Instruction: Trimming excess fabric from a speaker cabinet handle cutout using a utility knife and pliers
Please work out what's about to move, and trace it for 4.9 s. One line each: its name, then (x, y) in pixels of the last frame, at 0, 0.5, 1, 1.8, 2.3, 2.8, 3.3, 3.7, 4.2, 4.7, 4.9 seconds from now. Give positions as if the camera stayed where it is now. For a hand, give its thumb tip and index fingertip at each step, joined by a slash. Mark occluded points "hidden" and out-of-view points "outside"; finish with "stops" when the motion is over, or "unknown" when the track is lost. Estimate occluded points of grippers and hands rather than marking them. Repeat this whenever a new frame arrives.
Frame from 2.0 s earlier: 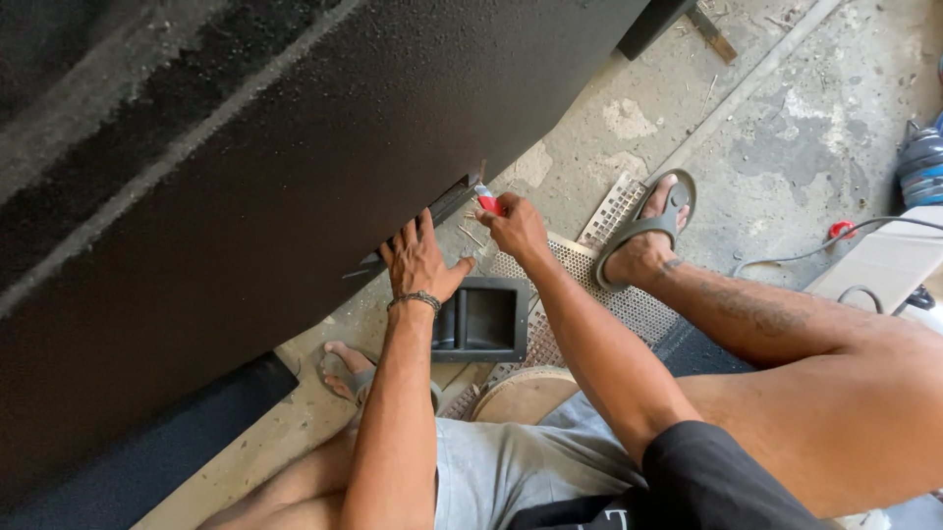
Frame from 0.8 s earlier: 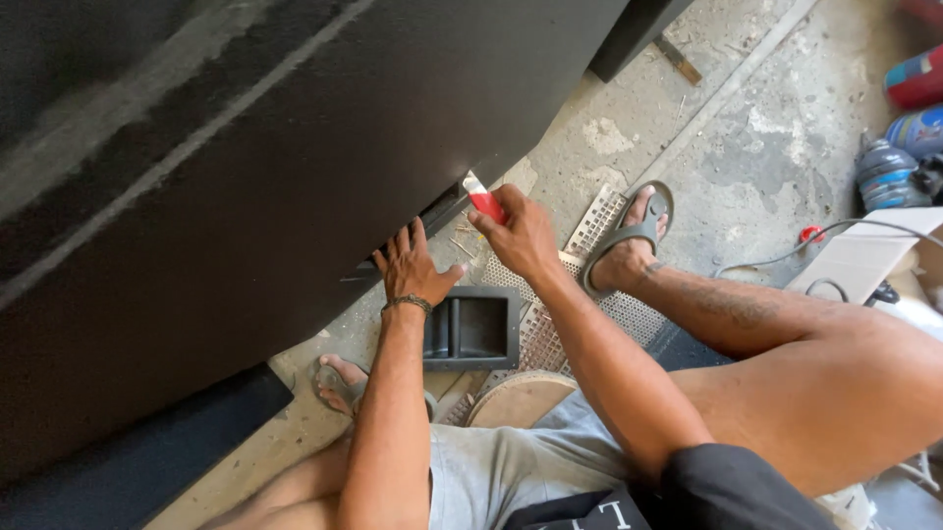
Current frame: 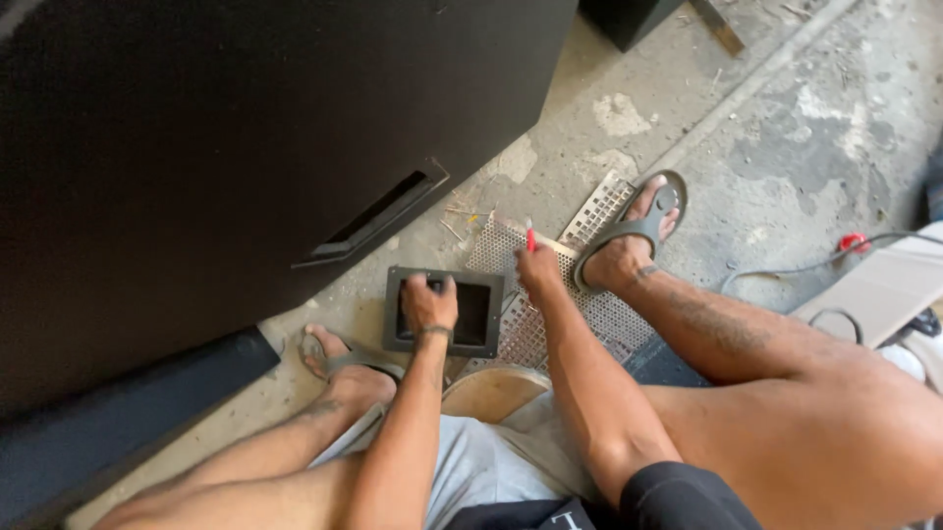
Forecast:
red utility knife: (530, 243) (504, 233) (347, 295) (225, 350) (443, 227) (491, 220) (424, 227) (465, 243) (323, 343) stops
black plastic recessed speaker handle: (443, 311) (452, 297) (417, 221) (400, 211) (408, 223) (408, 223) (403, 222) (417, 220) (397, 231) (403, 233) (383, 230)
left hand: (450, 280)/(428, 279) (450, 294)/(437, 291) (430, 228)/(427, 227) (403, 226)/(392, 216) (401, 226)/(393, 236) (399, 243)/(379, 234) (405, 216)/(407, 249) (408, 215)/(409, 215) (411, 222)/(401, 207) (370, 272)/(384, 241) (333, 272)/(360, 262)
right hand: (518, 251)/(518, 255) (522, 215)/(526, 229) (501, 180)/(497, 190) (457, 198)/(460, 202) (434, 231)/(437, 244) (431, 237)/(431, 241) (443, 223)/(446, 192) (491, 230)/(496, 233) (428, 198)/(440, 182) (437, 193)/(428, 190) (418, 184)/(420, 178)

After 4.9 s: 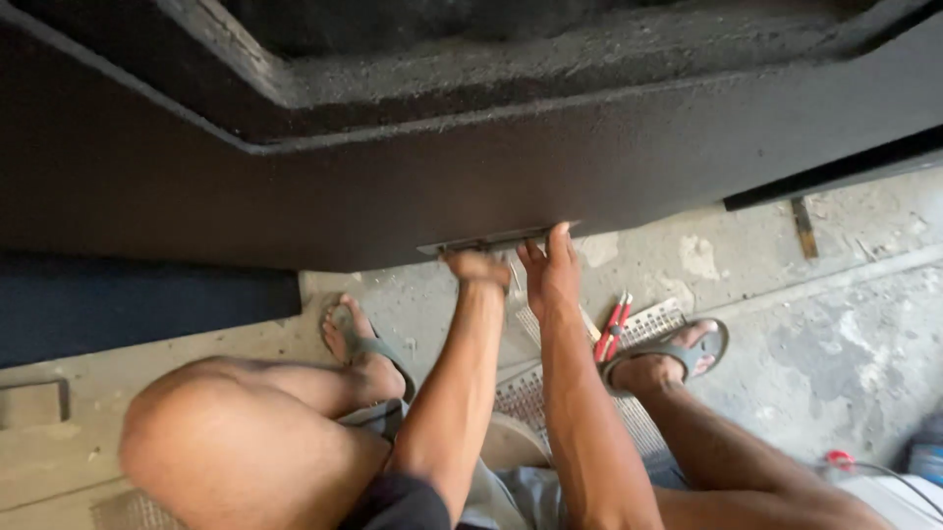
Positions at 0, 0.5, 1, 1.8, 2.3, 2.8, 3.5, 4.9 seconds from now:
red utility knife: (613, 327) (613, 327) (613, 327) (613, 327) (613, 327) (613, 327) (613, 327) (713, 374)
black plastic recessed speaker handle: (498, 240) (501, 235) (548, 241) (537, 227) (547, 229) (532, 241) (527, 233) (533, 307)
left hand: (434, 251)/(450, 253) (493, 263)/(469, 221) (398, 308)/(386, 294) (488, 268)/(480, 234) (473, 274)/(464, 245) (483, 283)/(464, 248) (491, 273)/(455, 246) (537, 323)/(536, 302)
right hand: (566, 222)/(557, 215) (580, 226)/(572, 221) (563, 262)/(539, 227) (580, 250)/(559, 254) (650, 220)/(624, 203) (616, 224)/(590, 222) (602, 316)/(600, 316) (596, 352)/(620, 351)

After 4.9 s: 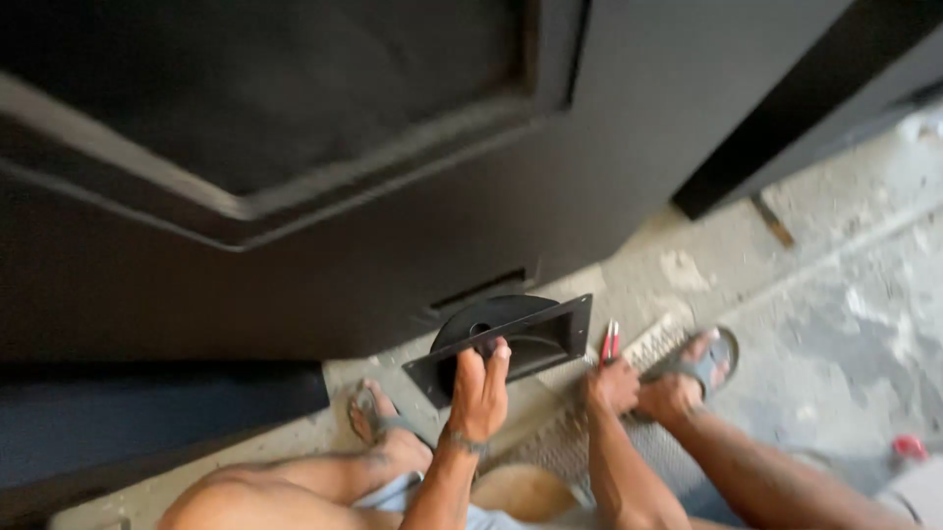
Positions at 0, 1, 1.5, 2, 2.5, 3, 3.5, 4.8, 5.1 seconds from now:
red utility knife: (610, 349) (598, 373) outside outside (380, 481) (389, 522) outside (809, 453) outside
black plastic recessed speaker handle: (501, 342) (467, 197) (293, 194) (296, 209) (391, 174) (441, 170) (409, 191) (350, 221) (430, 215)
left hand: (507, 354)/(503, 336) (354, 258)/(372, 202) (145, 248)/(203, 214) (190, 254)/(271, 210) (234, 261)/(307, 294) (310, 270)/(337, 200) (345, 212)/(383, 183) (330, 214)/(357, 258) (432, 190)/(442, 244)
right hand: (597, 373)/(619, 367) (602, 317)/(609, 319) (594, 342)/(577, 358) unknown

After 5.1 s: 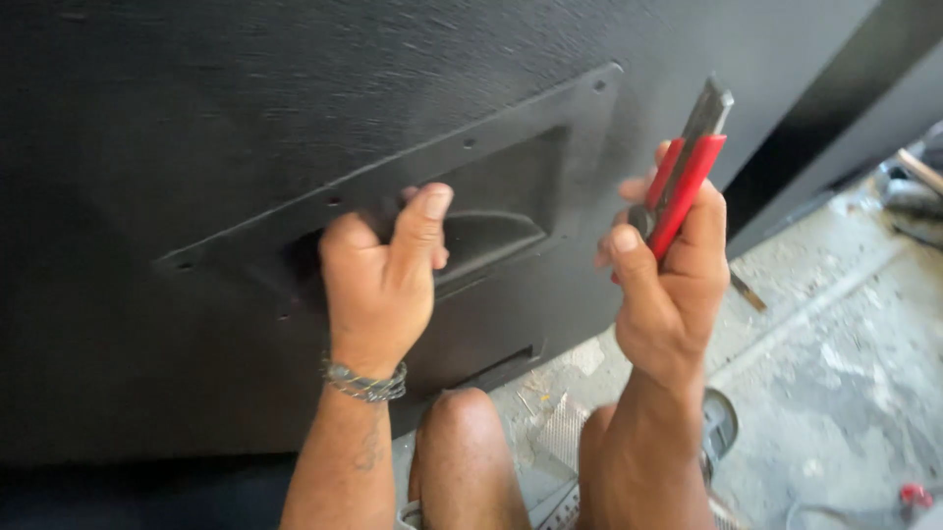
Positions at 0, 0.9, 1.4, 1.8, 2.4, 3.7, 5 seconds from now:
red utility knife: (678, 184) (542, 244) (577, 256) (623, 259) (682, 249) (684, 224) (715, 164)
black plastic recessed speaker handle: (435, 221) (432, 217) (452, 214) (450, 229) (462, 210) stops
left hand: (435, 197)/(444, 236) (421, 225)/(361, 213) (436, 224)/(408, 213) (432, 236)/(425, 254) (460, 216)/(435, 216) (466, 192)/(421, 134) (462, 193)/(404, 135)
right hand: (618, 240)/(667, 162) (530, 275)/(528, 215) (560, 275)/(559, 203) (602, 277)/(612, 218) (649, 286)/(708, 222) (657, 268)/(729, 209) (690, 223)/(744, 159)

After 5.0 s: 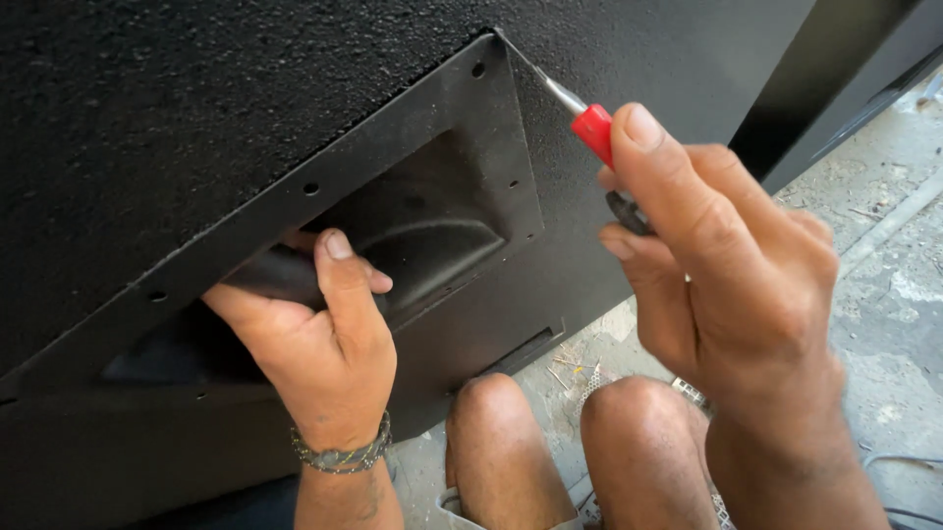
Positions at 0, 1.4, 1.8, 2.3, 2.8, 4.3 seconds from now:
red utility knife: (604, 140) (589, 171) (644, 203) (579, 176) (564, 187) (569, 237)
left hand: (332, 243)/(227, 207) (332, 240)/(248, 213) (328, 240)/(241, 208) (324, 240)/(240, 213) (325, 241)/(240, 216) (334, 238)/(250, 220)
right hand: (599, 216)/(630, 132) (562, 242)/(625, 156) (611, 268)/(682, 189) (557, 235)/(603, 163) (545, 247)/(591, 178) (548, 278)/(595, 221)

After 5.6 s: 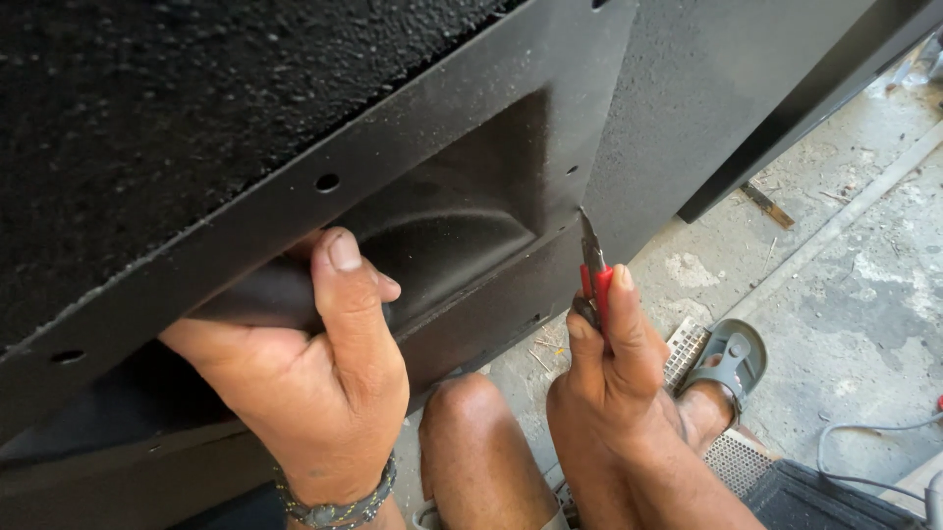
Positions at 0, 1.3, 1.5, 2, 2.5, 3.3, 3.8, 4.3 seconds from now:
red utility knife: (595, 283) (549, 350) (579, 362) (658, 210) (671, 178) (645, 193) (637, 242) (605, 279)
black plastic recessed speaker handle: (336, 258) (321, 272) (321, 269) (320, 262) (333, 261) (343, 255) (348, 262) (334, 259)
left hand: (328, 243)/(221, 223) (322, 256)/(210, 232) (321, 259)/(218, 234) (318, 259)/(194, 225) (332, 253)/(206, 223) (339, 253)/(208, 234) (339, 254)/(218, 234) (332, 253)/(218, 231)
right hand: (577, 319)/(620, 274) (547, 385)/(582, 300) (573, 394)/(598, 316) (625, 263)/(719, 176) (632, 236)/(715, 153) (612, 251)/(708, 171) (613, 283)/(691, 211) (586, 316)/(639, 262)

